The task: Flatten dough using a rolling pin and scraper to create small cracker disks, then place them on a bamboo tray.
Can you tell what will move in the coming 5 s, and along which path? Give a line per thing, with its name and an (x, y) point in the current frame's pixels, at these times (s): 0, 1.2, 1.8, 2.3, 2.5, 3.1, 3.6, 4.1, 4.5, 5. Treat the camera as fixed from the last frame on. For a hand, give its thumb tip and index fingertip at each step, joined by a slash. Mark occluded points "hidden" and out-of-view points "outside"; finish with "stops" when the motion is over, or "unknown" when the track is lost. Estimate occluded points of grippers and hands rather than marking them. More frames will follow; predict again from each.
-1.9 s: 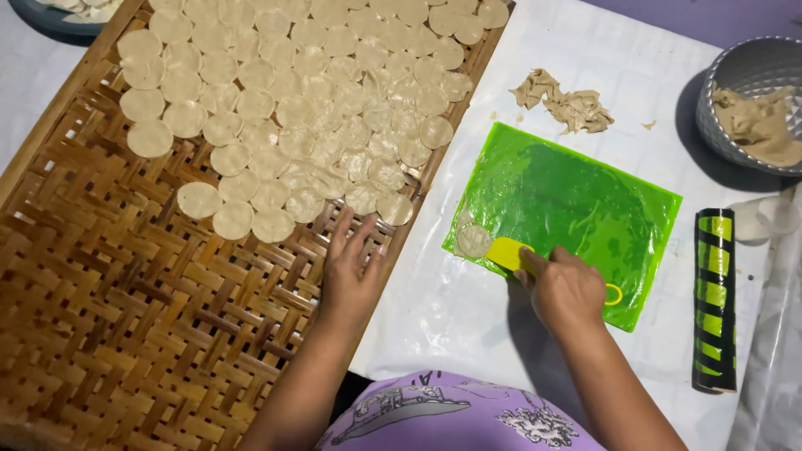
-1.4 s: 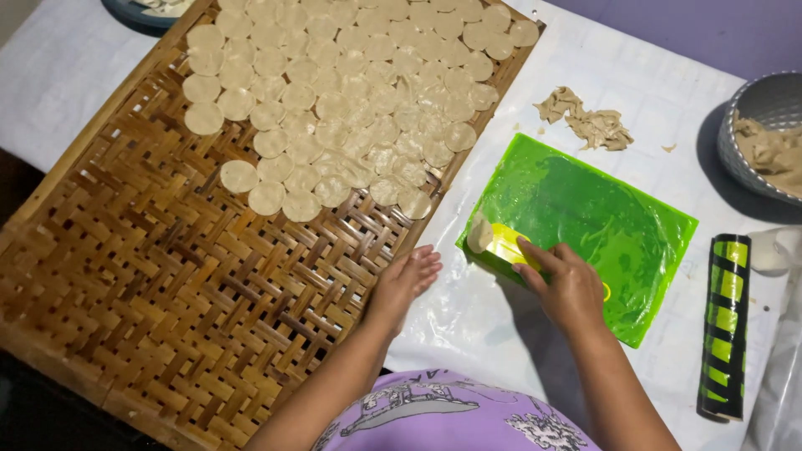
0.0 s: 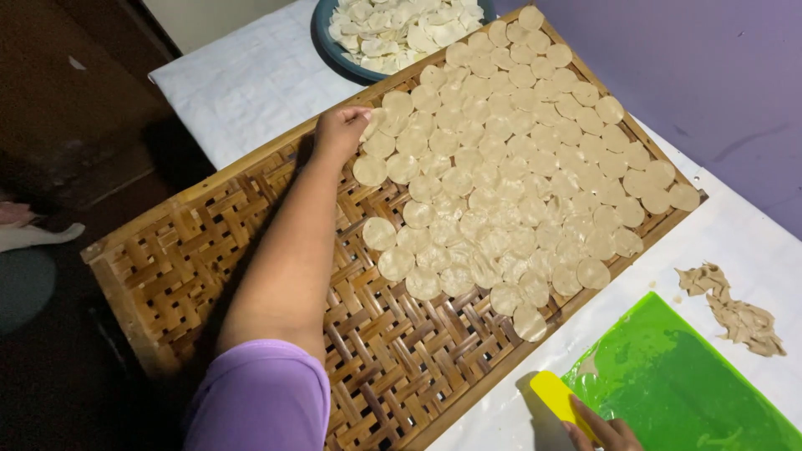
yellow plastic spatula: (570, 411) outside outside outside outside outside outside stops
green and black striped rolling pin: outside outside outside outside outside outside outside (696, 407) (671, 416) (685, 397)
small round dough disk: (370, 124) (345, 126) stops
batch of beige dough scraps: (733, 311) (733, 311) (755, 283) outside (777, 436) outside outside outside (727, 449) (720, 440)
left hand: (366, 118)/(369, 116) (523, 296)/(531, 264) (693, 274)/(700, 250) (727, 368)/(774, 352) (666, 418)/(706, 436) (604, 395)/(615, 362) (607, 394)/(617, 361) (795, 385)/(799, 350) (713, 393)/(713, 357) (759, 368)/(747, 324)
right hand: (567, 430)/(573, 405) (776, 399)/outside (757, 320)/(783, 301) outside outside outside outside outside outside outside

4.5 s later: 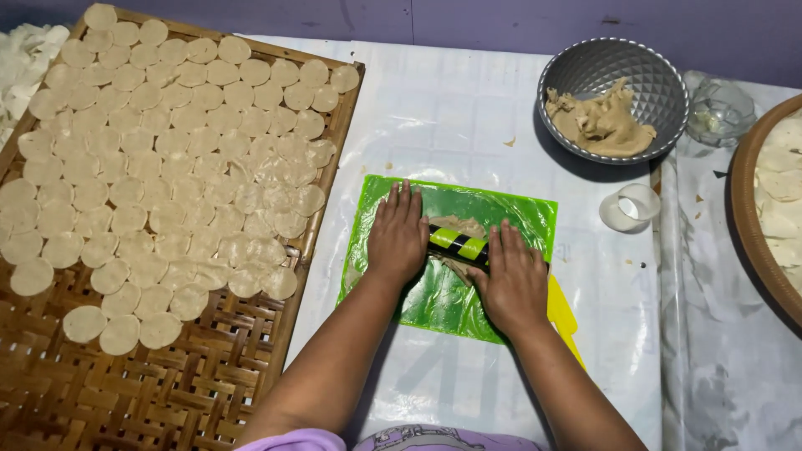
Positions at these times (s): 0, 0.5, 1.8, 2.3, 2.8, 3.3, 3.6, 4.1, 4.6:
green and black striped rolling pin: (459, 246) (465, 223) (461, 297) (457, 335) (452, 323) (455, 269) (452, 279) (455, 250) (461, 198)
batch of beige dough scraps: (459, 248) (460, 243) (455, 272) (455, 278) (454, 280) (453, 288) (451, 294) (448, 291) (450, 285)
left hand: (425, 219)/(418, 193) (436, 179)/(421, 153) (419, 283)/(416, 252) (388, 347)/(406, 325) (406, 325)/(402, 287) (413, 205)/(406, 179) (408, 292)/(401, 255) (409, 258)/(402, 224) (424, 163)/(410, 145)
right hand: (468, 269)/(493, 228) (486, 191)/(515, 170) (490, 290)/(513, 260) (509, 363)/(502, 331) (480, 342)/(503, 306) (501, 222)/(512, 205) (471, 312)/(500, 275) (480, 278)/(498, 244) (481, 172)/(497, 152)

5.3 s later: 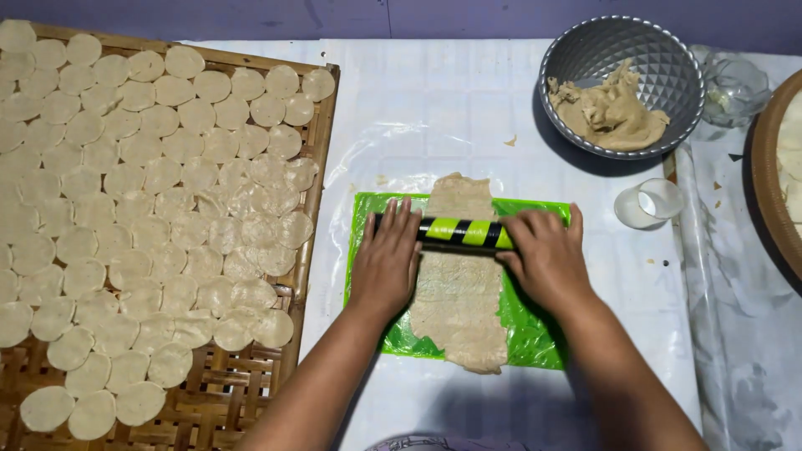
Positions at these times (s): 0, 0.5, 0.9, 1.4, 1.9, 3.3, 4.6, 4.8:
yellow plastic spatula: (596, 340) (596, 340) (596, 340) (596, 340) (596, 340) (600, 360) (514, 400) (518, 403)
green and black striped rolling pin: (462, 233) (456, 184) (457, 173) (457, 271) (463, 309) (474, 422) outside outside
batch of beige dough scraps: (460, 276) (455, 260) (456, 263) (459, 248) (468, 273) (470, 302) stops
left hand: (420, 243)/(420, 210) (424, 154)/(409, 136) (415, 123)/(392, 104) (408, 229)/(406, 185) (427, 265)/(418, 229) (422, 407)/(429, 381) (484, 408)/(463, 388) (476, 403)/(468, 379)
right hand: (500, 255)/(502, 219) (481, 151)/(494, 125) (498, 192)/(505, 160) (498, 293)/(505, 245) (494, 275)/(504, 248) (596, 364)/(601, 346) (535, 397)/(537, 397) (535, 402)/(534, 406)

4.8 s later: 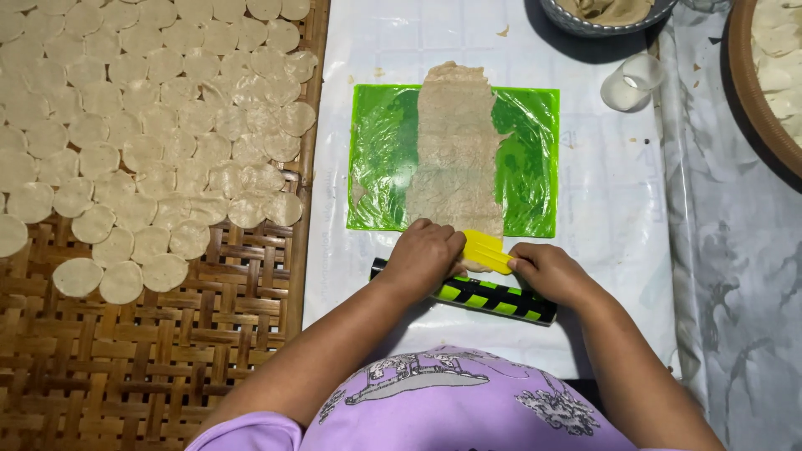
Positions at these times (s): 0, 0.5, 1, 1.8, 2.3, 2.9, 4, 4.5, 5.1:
yellow plastic spatula: (499, 258) (554, 221) (588, 212) (580, 221) stops
green and black striped rolling pin: (466, 292) (466, 292) (466, 292) (461, 201) (448, 152) (442, 153) (439, 211) (445, 213) (591, 154)
batch of beige dough scraps: (455, 164) (455, 164) (455, 164) (446, 159) (447, 173) (441, 178) (442, 167) (436, 174) (436, 174)
left hand: (462, 271)/(454, 247) (472, 264)/(467, 257) (463, 216)/(454, 205) (415, 154)/(412, 138) (413, 114)/(404, 99) (403, 117)/(396, 94) (406, 203)/(401, 173) (388, 234)/(358, 195) (366, 212)/(354, 188)
right hand: (515, 265)/(515, 271) (560, 231)/(555, 234) (594, 220)/(604, 205) (487, 226)/(478, 189) (469, 118)/(482, 101) (462, 120)/(484, 93) (462, 203)/(473, 168) (486, 250)/(482, 213) (596, 198)/(624, 162)

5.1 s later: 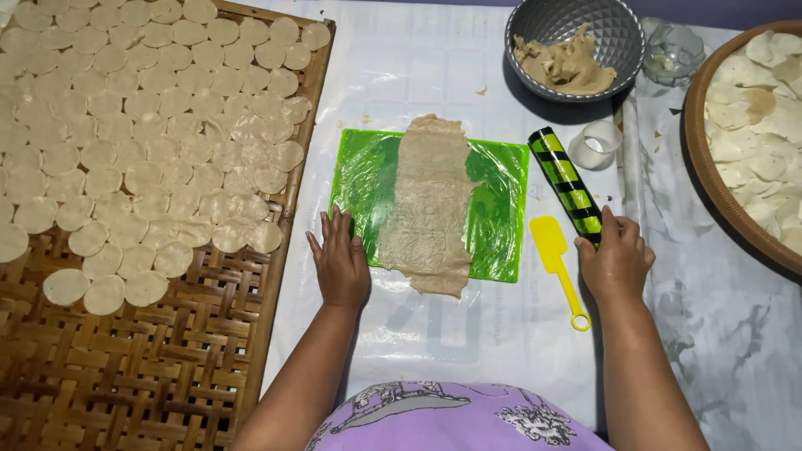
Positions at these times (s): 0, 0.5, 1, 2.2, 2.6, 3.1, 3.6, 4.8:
yellow plastic spatula: (559, 269) (557, 268) (608, 138) (558, 78) (555, 79) (553, 96) (438, 193) (447, 210)
small lump of beige dough: hidden hidden hidden (541, 65) (533, 60) (530, 56) (415, 149) (395, 180)
left hand: (358, 235)/(349, 211) (356, 235)/(349, 212) (357, 234)/(351, 212) (546, 77)/(520, 52) (543, 72)/(516, 50) (495, 109)/(488, 91) (371, 188)/(369, 172) (375, 187)/(377, 167)
right hand: (578, 242)/(605, 210) (552, 285)/(573, 269) (621, 151)/(620, 147) (565, 73)/(566, 79) (567, 72)/(558, 82) (557, 82)/(561, 103) (436, 212)/(438, 180) (438, 233)/(440, 203)

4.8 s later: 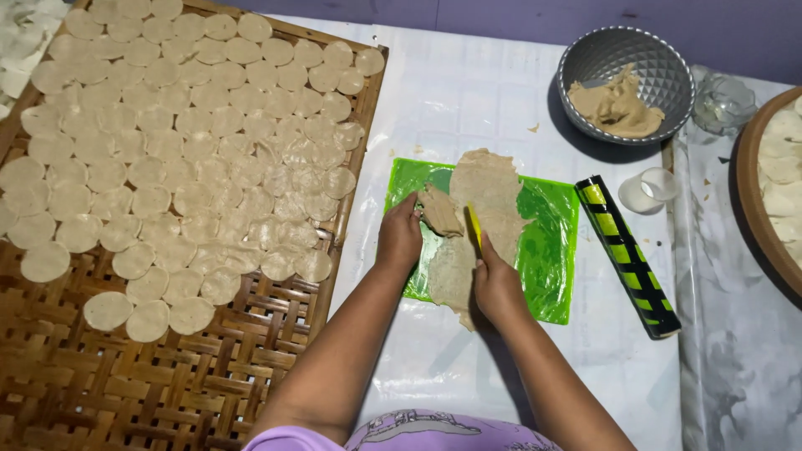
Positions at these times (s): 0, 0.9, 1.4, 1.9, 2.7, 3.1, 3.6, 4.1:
yellow plastic spatula: (477, 236) (579, 314) stops
green and black striped rolling pin: (627, 257) (644, 255) (470, 219) (466, 204) (463, 215) (466, 224) (460, 244) (457, 262)
small lump of beige dough: (439, 210) (454, 219) (440, 199) (442, 206) (442, 197) (442, 202) (438, 211) (439, 221)
left hand: (415, 214)/(416, 194) (387, 216)/(387, 193) (426, 201)/(422, 174) (428, 165)/(414, 150) (416, 201)/(411, 174) (428, 175)/(420, 146) (417, 220)/(407, 190) (416, 228)/(408, 198)
right hand: (481, 267)/(482, 235) (642, 286)/(666, 256) (483, 239)/(481, 204) (473, 175)/(482, 161) (466, 209)/(484, 182) (488, 172)/(501, 157) (479, 217)/(490, 196) (475, 230)/(481, 208)

